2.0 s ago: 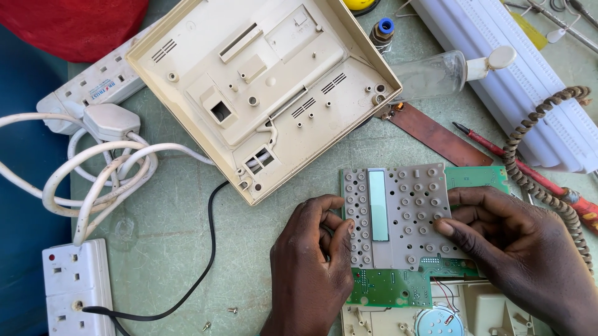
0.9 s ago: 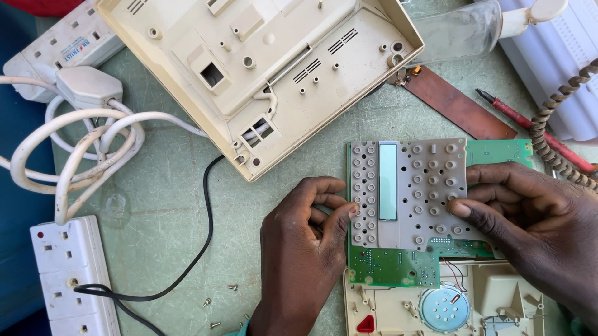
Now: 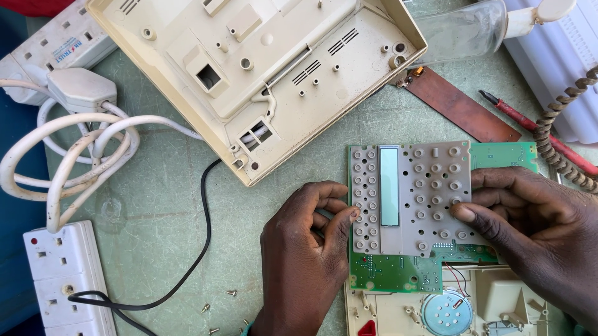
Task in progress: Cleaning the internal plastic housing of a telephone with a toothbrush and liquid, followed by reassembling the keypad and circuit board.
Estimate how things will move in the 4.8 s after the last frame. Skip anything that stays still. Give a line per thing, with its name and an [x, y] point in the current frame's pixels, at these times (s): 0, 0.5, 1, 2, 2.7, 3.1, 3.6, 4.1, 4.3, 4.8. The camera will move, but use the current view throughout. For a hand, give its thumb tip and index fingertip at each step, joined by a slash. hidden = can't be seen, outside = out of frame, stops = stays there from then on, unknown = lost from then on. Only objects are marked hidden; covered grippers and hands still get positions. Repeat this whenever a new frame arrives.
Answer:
right hand: [458, 213]/[456, 185] [461, 216]/[457, 189] [466, 215]/[463, 189] [465, 212]/[477, 180] [462, 218]/[467, 193] [473, 208]/[477, 184] [487, 215]/[467, 192] [499, 252]/[469, 210] [500, 251]/[469, 211] [511, 267]/[497, 247]

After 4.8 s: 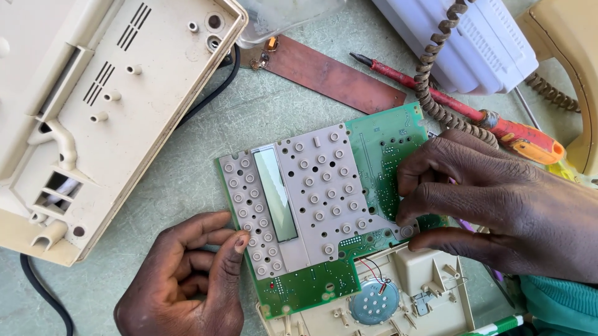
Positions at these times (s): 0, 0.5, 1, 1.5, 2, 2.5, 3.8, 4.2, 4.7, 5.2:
gray rubber keypad membrane: [293, 198] [295, 198] [295, 198] [300, 199] [296, 203] [299, 202] [297, 226] outside stops
white and green toothbrush: [495, 328] [495, 328] [495, 328] [495, 328] [495, 328] [495, 328] [495, 328] [495, 328] outside [474, 276]
left hand: [237, 224]/[223, 213] [239, 226]/[225, 214] [240, 230]/[227, 214] [241, 231]/[231, 216] [236, 238]/[247, 210] [234, 262]/[268, 231] [206, 247]/[234, 223] outside outside outside
right hand: [418, 249]/[404, 226] [412, 253]/[390, 223] [403, 258]/[365, 206] [384, 264]/[349, 203] [377, 262]/[340, 199] [375, 261]/[339, 200] [397, 284]/[347, 201] outside outside outside/[495, 303]

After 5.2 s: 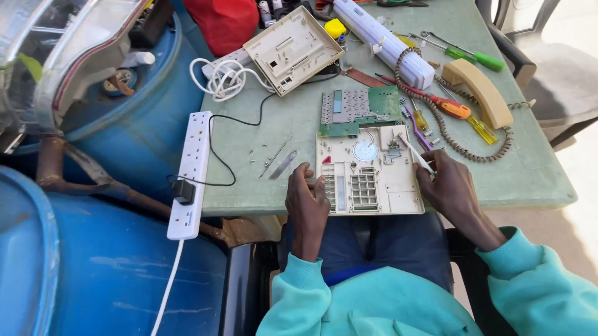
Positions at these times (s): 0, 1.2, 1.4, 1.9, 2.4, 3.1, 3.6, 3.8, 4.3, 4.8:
beige telephone front housing with key slots: [367, 171] [352, 172] [352, 173] [351, 170] [334, 157] [323, 150] [323, 143] stops
white and green toothbrush: [420, 159] [412, 163] [416, 164] [415, 162] [391, 150] [440, 126] [466, 144] [474, 138] [454, 168] [439, 200]
small gray key button: hidden hidden hidden hidden hidden hidden hidden hidden [423, 168] [387, 171]
left hand: [318, 180]/[307, 166] [301, 178]/[301, 166] [301, 179]/[301, 169] [300, 176]/[299, 167] [285, 164]/[291, 156] [292, 165]/[290, 156] [386, 183]/[392, 174] [389, 180]/[394, 174] [428, 172]/[425, 154] [389, 179]/[385, 166]
right hand: [420, 166]/[422, 158] [404, 167]/[399, 156] [404, 166]/[400, 154] [401, 167]/[396, 163] [384, 155]/[378, 137] [429, 134]/[427, 131] [444, 154]/[453, 151] [451, 146]/[453, 144] [428, 171]/[427, 167] [445, 206]/[447, 200]

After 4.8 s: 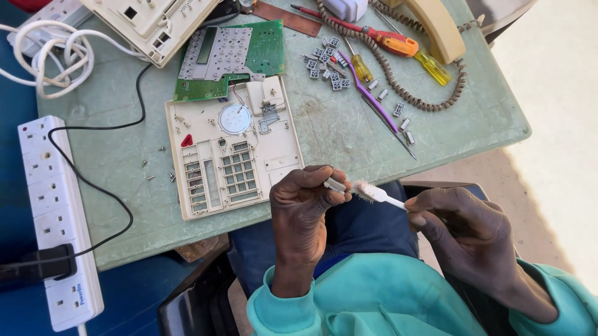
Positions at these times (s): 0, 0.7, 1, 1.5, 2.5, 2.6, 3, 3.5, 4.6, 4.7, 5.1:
white and green toothbrush: [405, 205] [385, 199] [397, 200] [391, 192] [386, 196] [384, 185] [420, 189] [388, 200] [399, 189] [381, 190] [387, 198]
small gray key button: [335, 185] [326, 176] [322, 171] [326, 172] [334, 173] [334, 174] [334, 179] [336, 176] [345, 178] [359, 189] [346, 185]
left hand: [339, 196]/[329, 176] [352, 179]/[350, 175] [328, 176]/[324, 156] [357, 182]/[349, 166] [352, 184]/[339, 157] [360, 186]/[353, 168] [334, 188]/[331, 162] [348, 185]/[342, 164] [349, 185]/[348, 174] [368, 190]/[373, 183] [349, 186]/[350, 176]
right hand: [415, 219]/[415, 208] [395, 206]/[392, 199] [411, 204]/[404, 198] [400, 198]/[393, 194] [401, 204]/[393, 194] [398, 199]/[391, 190] [433, 202]/[427, 196] [400, 214]/[394, 205] [406, 198]/[399, 192] [390, 197]/[387, 193] [398, 204]/[395, 198]

